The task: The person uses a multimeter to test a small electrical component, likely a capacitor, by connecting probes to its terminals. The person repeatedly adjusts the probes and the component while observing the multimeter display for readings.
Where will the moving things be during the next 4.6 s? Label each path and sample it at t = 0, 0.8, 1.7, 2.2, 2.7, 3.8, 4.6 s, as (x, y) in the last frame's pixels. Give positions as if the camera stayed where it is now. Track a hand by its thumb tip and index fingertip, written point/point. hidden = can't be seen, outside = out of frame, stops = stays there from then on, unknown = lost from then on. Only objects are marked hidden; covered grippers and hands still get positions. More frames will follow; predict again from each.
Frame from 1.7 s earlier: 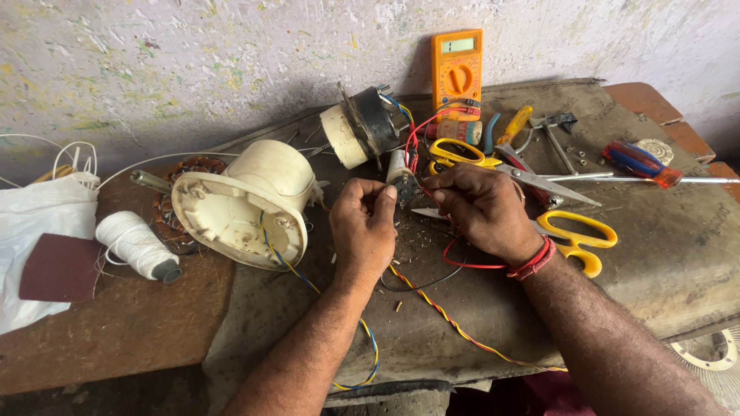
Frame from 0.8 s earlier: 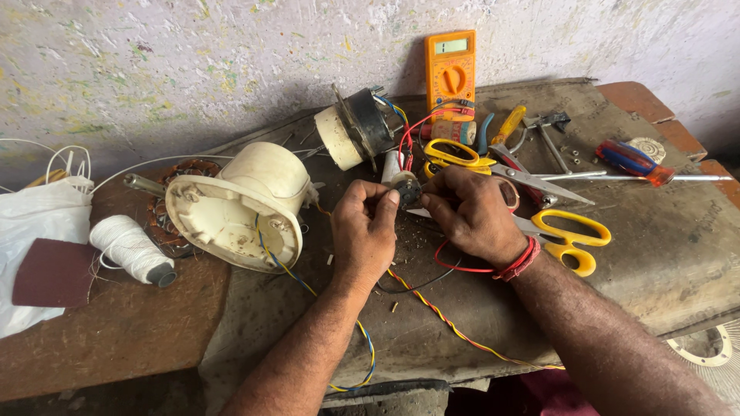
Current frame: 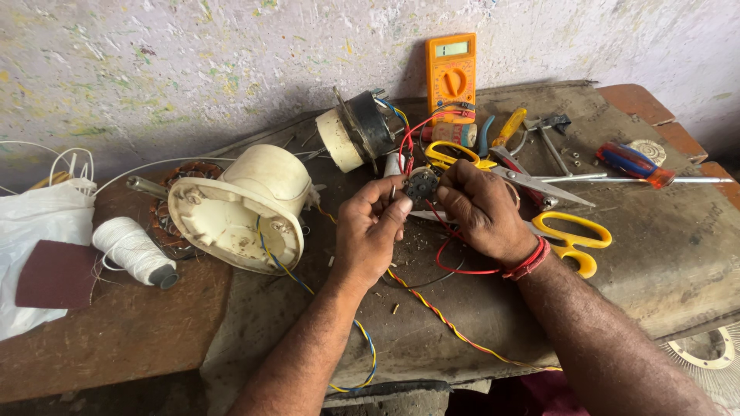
small round black and beige component: (421, 184) (425, 175) (416, 191) (403, 190) (401, 190) (411, 191) (412, 192)
black multimeter probe: (393, 196) (403, 201) (391, 227) hidden hidden hidden hidden
red multimeter probe: (436, 214) (429, 209) (435, 207) (434, 211) (435, 218) (427, 202) (428, 201)
left hand: (405, 204)/(407, 185) (407, 206)/(406, 188) (397, 198)/(401, 189) (395, 194)/(389, 196) (393, 193)/(387, 197) (402, 196)/(395, 203) (402, 197)/(396, 203)
right hand: (441, 193)/(449, 195) (444, 184)/(449, 189) (435, 205)/(442, 201) (433, 205)/(433, 201) (429, 204)/(423, 196) (430, 204)/(435, 200) (432, 205)/(436, 204)

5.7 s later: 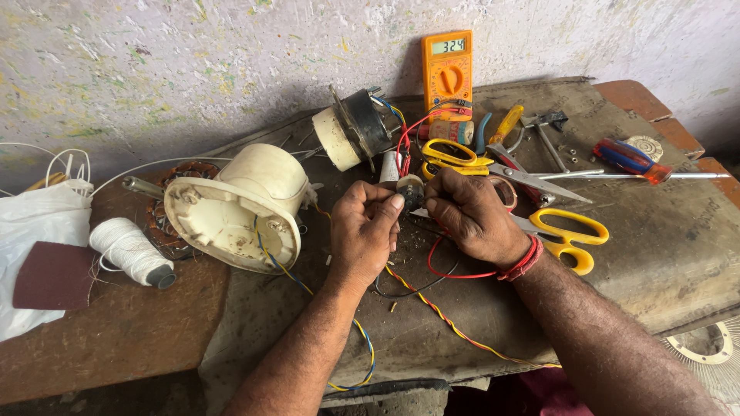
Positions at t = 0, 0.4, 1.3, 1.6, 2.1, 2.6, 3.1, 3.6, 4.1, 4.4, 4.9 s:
small round black and beige component: (409, 192) (410, 192) (409, 193) (409, 193) (409, 193) (409, 192) (417, 184) (441, 159) (421, 173) (418, 177) (417, 180)
black multimeter probe: hidden (391, 234) hidden hidden hidden hidden (393, 194) (404, 201) (419, 207) stops
red multimeter probe: (425, 200) (426, 200) (425, 201) (425, 201) (425, 202) (426, 201) (434, 211) (436, 204) (439, 215) stops
left hand: (400, 196)/(394, 202) (400, 197)/(394, 202) (400, 198)/(394, 201) (401, 198)/(394, 200) (401, 198)/(394, 202) (401, 198)/(395, 203) (397, 196)/(389, 191) (410, 208)/(409, 179) (419, 214)/(416, 198) (416, 210)/(415, 195) (418, 210)/(418, 202)
right hand: (430, 204)/(434, 202) (430, 204)/(434, 203) (430, 203)/(433, 203) (431, 204)/(434, 203) (431, 203)/(433, 202) (431, 204)/(434, 203) (443, 190)/(444, 191) (463, 169)/(464, 173) (442, 180)/(446, 181) (436, 187)/(443, 188) (437, 189)/(444, 195)

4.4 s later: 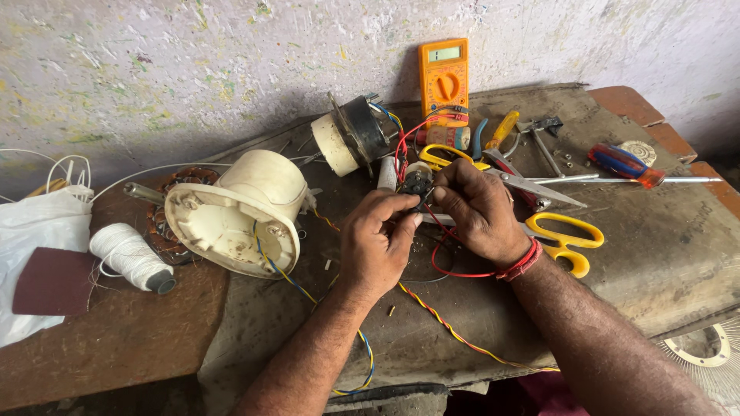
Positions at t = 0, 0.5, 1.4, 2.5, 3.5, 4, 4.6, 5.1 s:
black multimeter probe: (415, 210) (416, 211) (416, 214) (416, 215) (400, 196) (399, 196) (387, 231) (387, 240)
left hand: (416, 215)/(415, 199) (418, 214)/(418, 206) (418, 215)/(418, 209) (418, 215)/(418, 211) (402, 203)/(400, 194) (401, 202)/(402, 192) (397, 202)/(398, 191) (402, 207)/(398, 194)

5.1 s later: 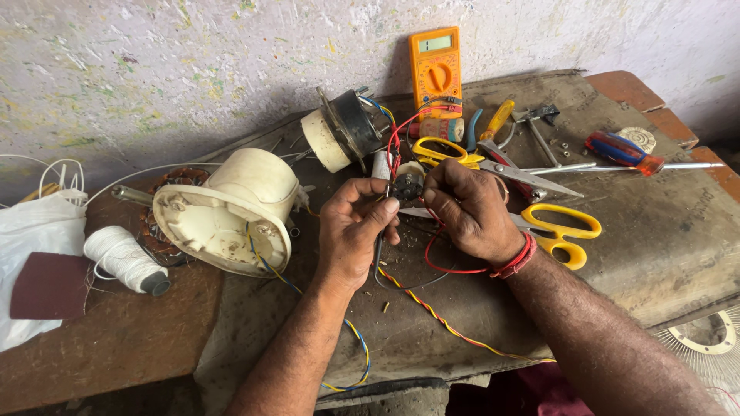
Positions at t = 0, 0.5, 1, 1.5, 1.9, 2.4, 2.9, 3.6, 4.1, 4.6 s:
small round black and beige component: (407, 183) (399, 189) stops
red multimeter probe: (432, 215) (419, 197) (412, 196) (412, 197) (415, 203) (417, 204) (418, 205) (417, 205) (416, 199) (424, 205)
left hand: (393, 203)/(389, 190) (385, 196)/(381, 200) (379, 191)/(372, 200) (382, 193)/(375, 201) (387, 195)/(380, 203) (388, 196)/(379, 204) (388, 196)/(380, 204) (388, 198)/(379, 206) (388, 196)/(379, 204) (393, 198)/(383, 201)
right hand: (428, 194)/(435, 193) (421, 202)/(425, 200) (419, 204)/(412, 190) (416, 205)/(416, 200) (415, 212)/(420, 208) (416, 213)/(423, 211) (417, 214)/(425, 211) (417, 214)/(425, 212) (419, 206)/(424, 203) (429, 186)/(421, 178)

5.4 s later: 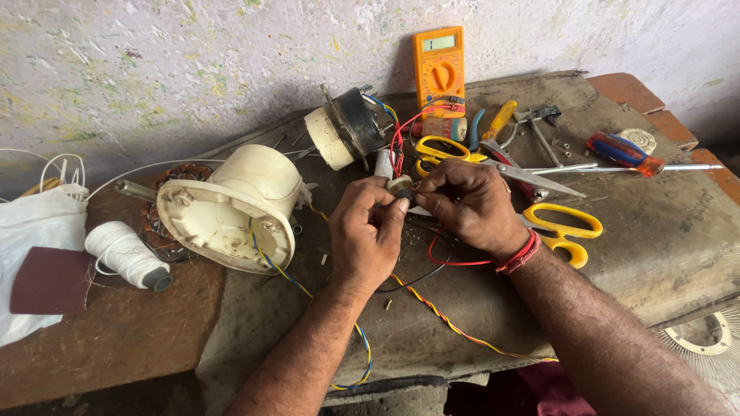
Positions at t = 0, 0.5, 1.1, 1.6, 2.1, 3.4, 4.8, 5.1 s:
small round black and beige component: (401, 190) (404, 190) (428, 165) (421, 175) (415, 180) (402, 188) (396, 183) (397, 183)
black multimeter probe: hidden hidden (391, 188) (403, 197) (388, 229) (389, 247) stops
red multimeter probe: (417, 193) (420, 196) (424, 201) (431, 209) (435, 212) (433, 212) (416, 191) (417, 191)
left hand: (403, 199)/(392, 203) (406, 201)/(395, 205) (399, 199)/(396, 196) (407, 202)/(399, 188) (400, 197)/(399, 190) (398, 198)/(389, 187) stops
right hand: (420, 201)/(425, 196) (423, 202)/(430, 197) (444, 174)/(449, 175) (446, 178)/(448, 179) (435, 190)/(442, 191) (427, 196)/(428, 195) (420, 196)/(432, 195) (419, 197)/(432, 197)

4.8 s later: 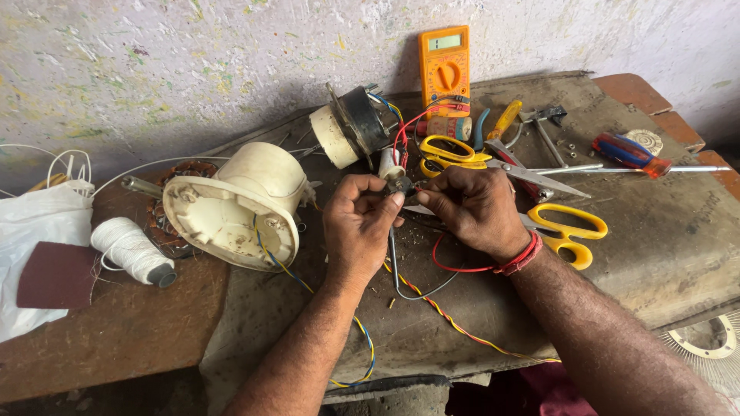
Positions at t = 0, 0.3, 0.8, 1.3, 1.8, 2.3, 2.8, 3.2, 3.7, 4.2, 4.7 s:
small round black and beige component: (399, 183) (400, 183) (402, 183) (405, 185) (407, 185) (416, 176) (423, 164) (419, 170) (418, 168) (409, 179) (403, 188)
black multimeter probe: (392, 247) (392, 247) (392, 249) (392, 249) (401, 247) (387, 248) (395, 235) (392, 193) (395, 195) (385, 225) (384, 260)
red multimeter probe: (419, 191) (419, 191) (422, 187) (426, 189) (434, 209) (432, 209) (428, 197) (423, 199) (423, 199) (430, 209) (423, 194)
left hand: (399, 196)/(385, 187) (400, 196)/(387, 187) (401, 198)/(390, 187) (403, 198)/(391, 188) (408, 200)/(395, 188) (402, 200)/(393, 186) (395, 203)/(399, 178) (391, 196)/(406, 188) (394, 198)/(400, 189) (393, 197)/(394, 182) (407, 202)/(396, 177)
right hand: (423, 196)/(435, 195) (422, 196)/(435, 197) (425, 195)/(433, 195) (424, 195)/(419, 176) (428, 191)/(437, 186) (435, 186)/(444, 184) (443, 177)/(450, 178) (440, 178)/(445, 180) (439, 180)/(444, 181) (430, 190)/(438, 186) (426, 199)/(431, 200)

